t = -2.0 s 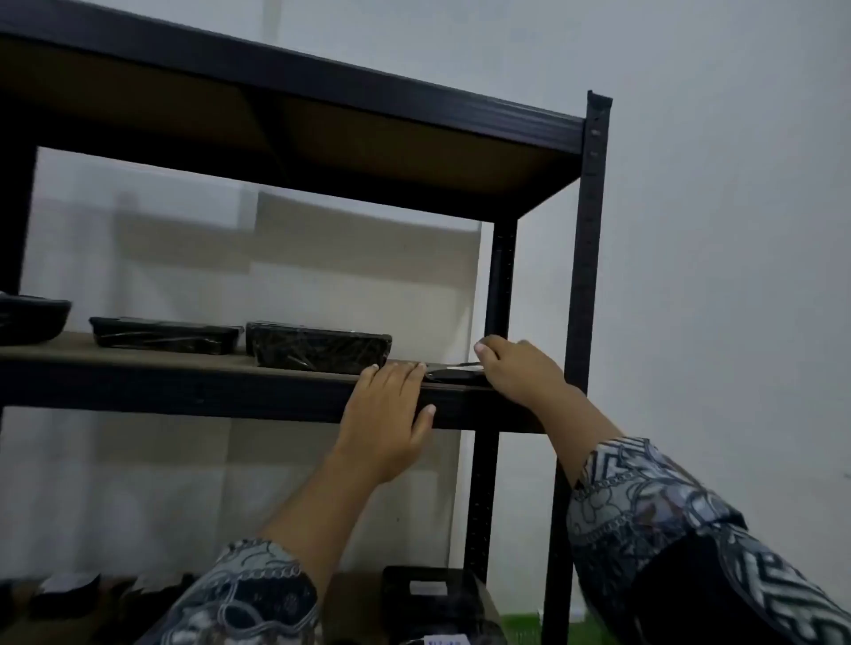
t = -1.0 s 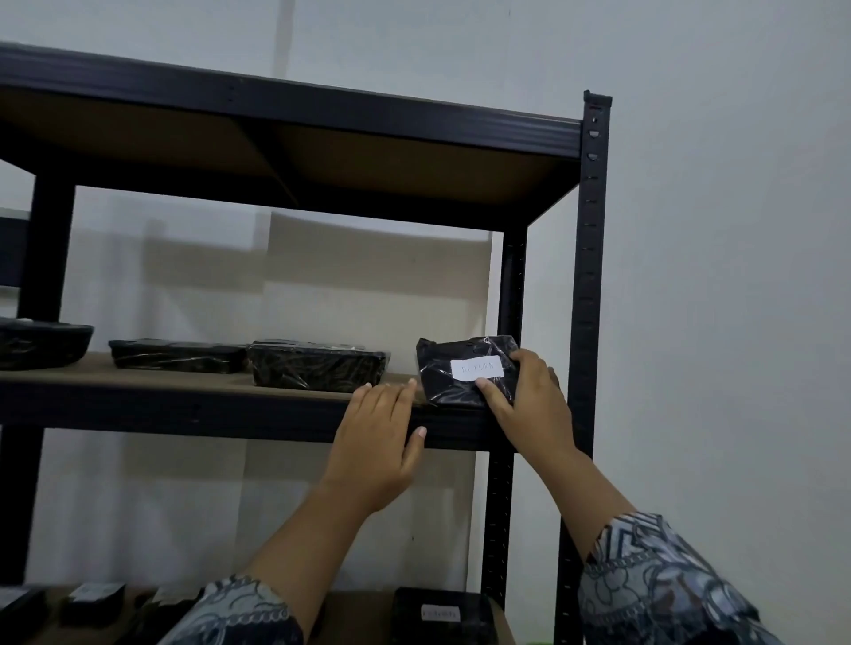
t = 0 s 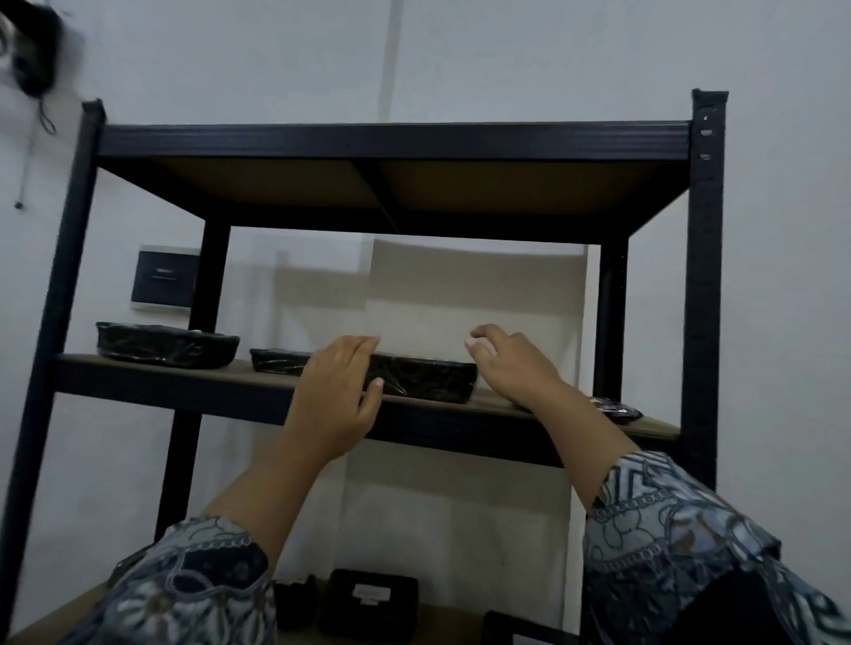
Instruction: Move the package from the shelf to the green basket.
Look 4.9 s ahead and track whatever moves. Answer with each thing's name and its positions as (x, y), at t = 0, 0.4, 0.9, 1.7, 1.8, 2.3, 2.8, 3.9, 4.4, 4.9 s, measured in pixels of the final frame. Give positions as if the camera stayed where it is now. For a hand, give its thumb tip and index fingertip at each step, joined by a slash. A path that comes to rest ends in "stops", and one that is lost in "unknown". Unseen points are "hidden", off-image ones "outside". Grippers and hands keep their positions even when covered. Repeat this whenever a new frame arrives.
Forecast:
black wrapped RETURN package: (420, 379) (412, 375) (402, 357) (389, 344) (385, 361) (412, 563) outside outside outside outside
left hand: (379, 376)/(375, 340) (340, 366)/(341, 344) (335, 371)/(343, 367) (337, 397)/(337, 367) (338, 422)/(336, 380) (358, 594)/(364, 528) outside outside outside outside
right hand: (468, 336)/(471, 331) (435, 336)/(446, 342) (430, 351)/(448, 335) (430, 367)/(482, 312) (430, 385)/(488, 327) (471, 588)/(551, 520) outside outside outside outside

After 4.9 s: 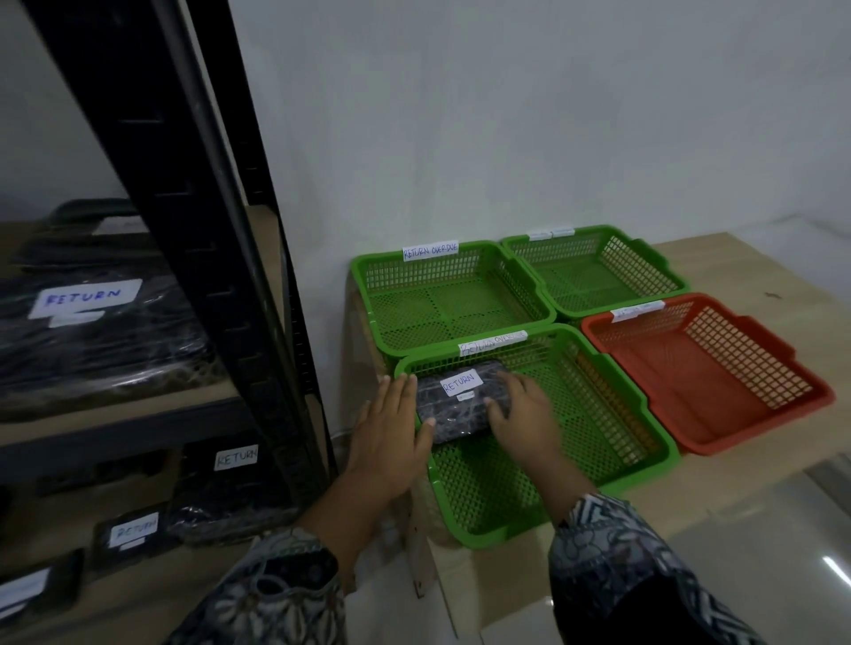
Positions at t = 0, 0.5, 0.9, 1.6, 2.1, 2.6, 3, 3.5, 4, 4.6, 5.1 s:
left hand: (430, 411)/(410, 368) (420, 490)/(408, 399) (97, 601)/(125, 398) unknown
right hand: (487, 396)/(499, 369) (442, 444)/(456, 383) (166, 528)/(250, 383) unknown

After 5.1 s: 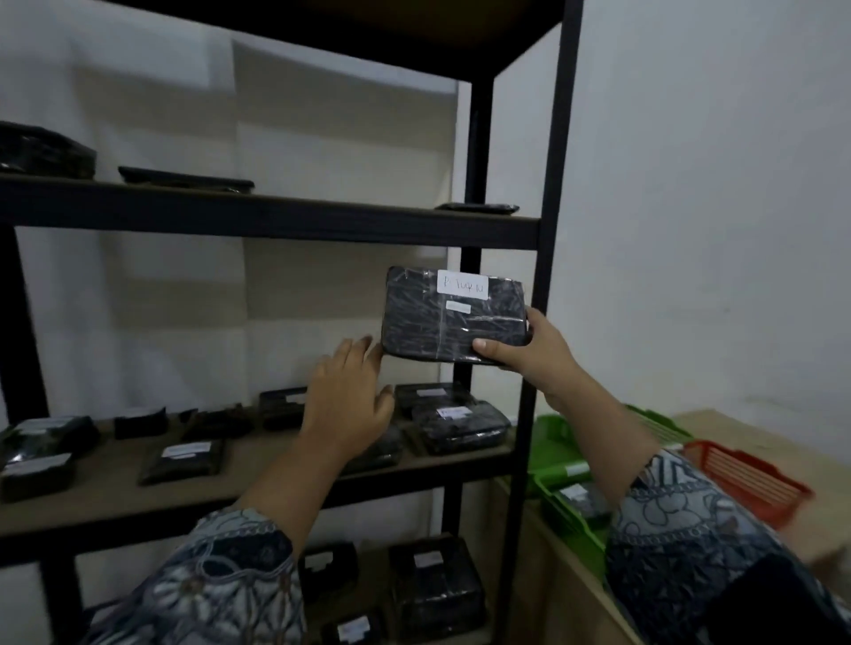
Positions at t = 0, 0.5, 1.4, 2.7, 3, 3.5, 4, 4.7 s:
black wrapped RETURN package: (455, 315) (571, 425) (621, 528) (604, 548) (635, 536) (635, 536) hidden hidden
left hand: (387, 387)/(380, 346) (519, 468)/(502, 431) (593, 522)/(569, 502) (595, 514)/(574, 483) (594, 508)/(570, 475) (500, 466)/(483, 422) (308, 349)/(287, 305) (153, 176)/(139, 153)
right hand: (474, 340)/(501, 307) (597, 445)/(620, 415) (657, 517)/(647, 499) (623, 514)/(619, 487) (607, 503)/(603, 474) (519, 459)/(515, 420) (344, 343)/(349, 296) (189, 164)/(194, 143)

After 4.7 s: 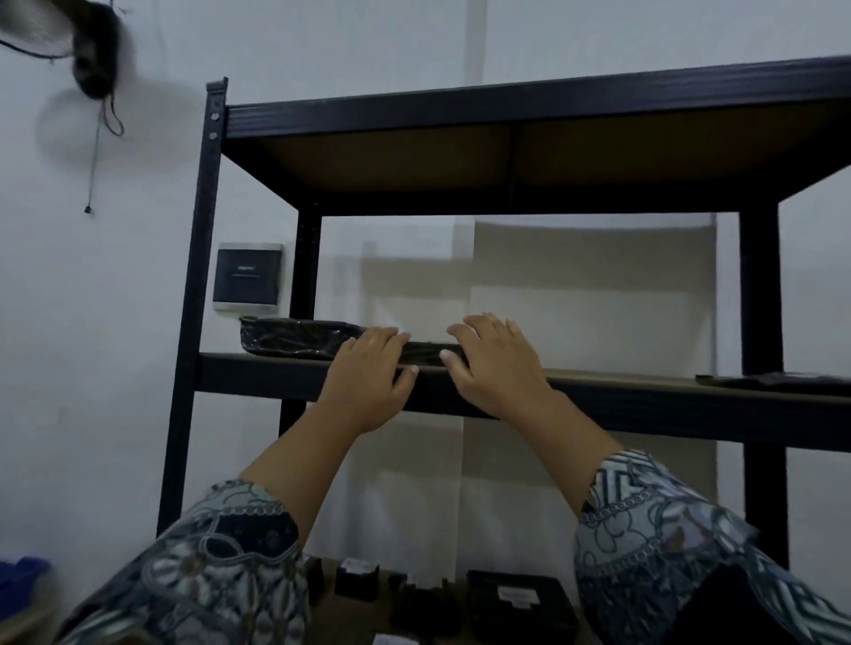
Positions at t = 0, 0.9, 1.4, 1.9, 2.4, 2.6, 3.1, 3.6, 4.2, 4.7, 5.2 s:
slim black wrapped package: (425, 354) (442, 342) (448, 337) (430, 348) (447, 349) stops
deep black wrapped RETURN package: (299, 338) (299, 338) (299, 338) (299, 338) (299, 338) (313, 342) (338, 336) (341, 323) (347, 320) (393, 334) (583, 532)
left hand: (416, 363)/(404, 337) (417, 345)/(419, 329) (410, 342)/(419, 337) (407, 356)/(411, 338) (303, 347)/(306, 307) (259, 342)/(259, 309) (264, 354)/(260, 335) (265, 357)/(263, 344) (265, 361)/(263, 338) (315, 445)/(312, 395) outside/(475, 573)
right hand: (445, 348)/(449, 325) (460, 343)/(470, 339) (466, 347)/(491, 329) (452, 330)/(464, 317) (338, 312)/(343, 299) (312, 314)/(321, 321) (346, 328)/(360, 321) (358, 328)/(375, 311) (366, 320)/(372, 313) (429, 356)/(424, 345) (667, 602)/(664, 569)

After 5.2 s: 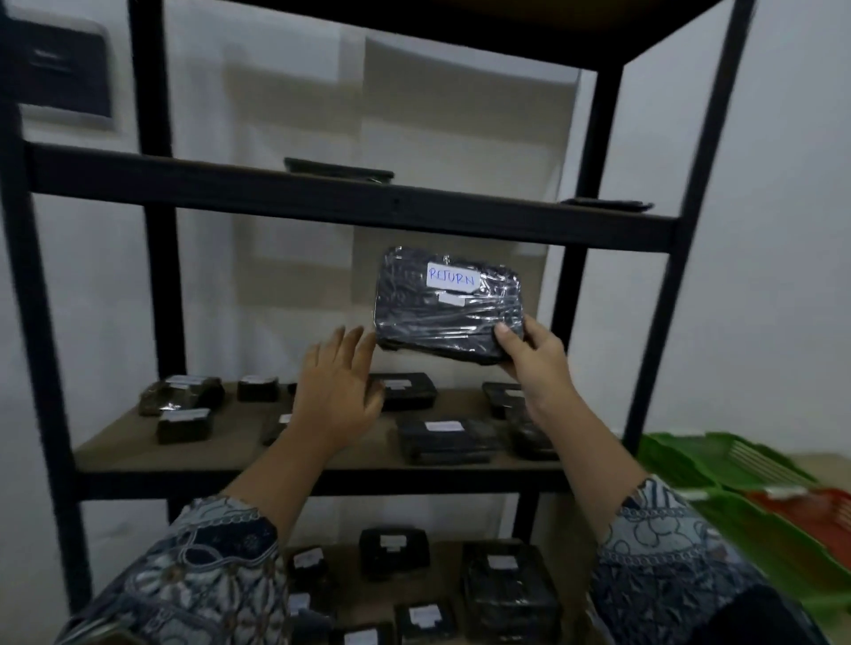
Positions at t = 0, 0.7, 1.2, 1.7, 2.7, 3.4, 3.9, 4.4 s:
deep black wrapped RETURN package: (448, 303) (757, 453) (731, 454) (656, 448) (600, 467) (609, 458) (619, 461) (619, 461)
left hand: (382, 379)/(368, 339) (694, 528)/(666, 488) (706, 508)/(686, 479) (639, 479)/(617, 460) (619, 483)/(594, 474) (626, 480)/(600, 463) (681, 499)/(656, 466) (662, 512)/(630, 471)
right hand: (495, 329)/(496, 316) (803, 474)/(798, 454) (769, 469)/(764, 464) (686, 450)/(686, 449) (623, 464)/(622, 467) (634, 456)/(636, 454) (669, 472)/(660, 457) (666, 500)/(651, 476)

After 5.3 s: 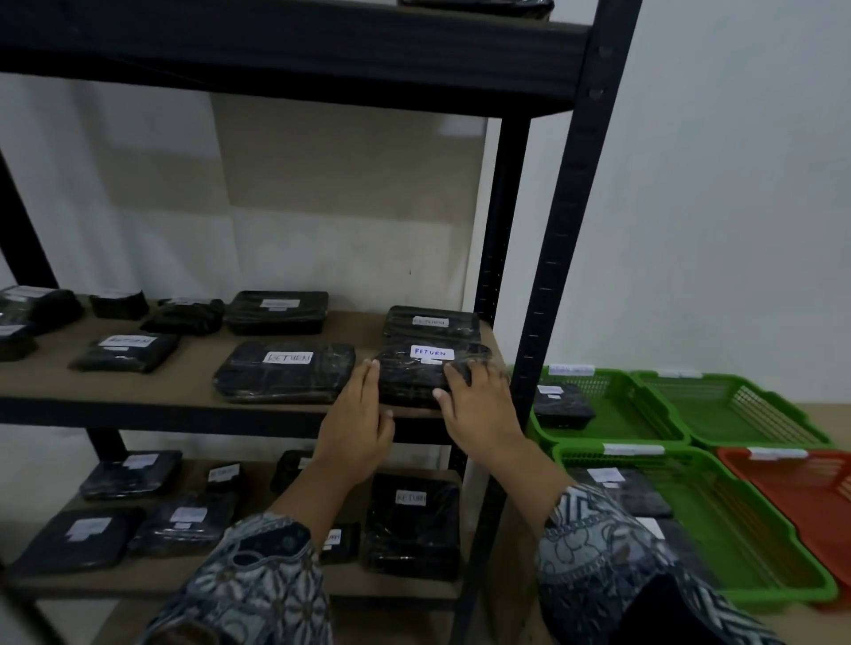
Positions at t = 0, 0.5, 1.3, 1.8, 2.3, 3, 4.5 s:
black wrapped RETURN package: (429, 370) (423, 374) (427, 379) (474, 458) (632, 519) (670, 457) (573, 426)
left hand: (389, 406)/(371, 357) (377, 421)/(364, 384) (371, 438)/(366, 402) (401, 513)/(405, 454) (540, 563)/(525, 510) (623, 478)/(593, 445) (556, 427)/(532, 407)
right hand: (439, 385)/(450, 362) (422, 375)/(451, 356) (423, 413)/(492, 362) (493, 492)/(559, 441) (669, 558)/(744, 518) (709, 469)/(746, 440) (599, 411)/(612, 399)

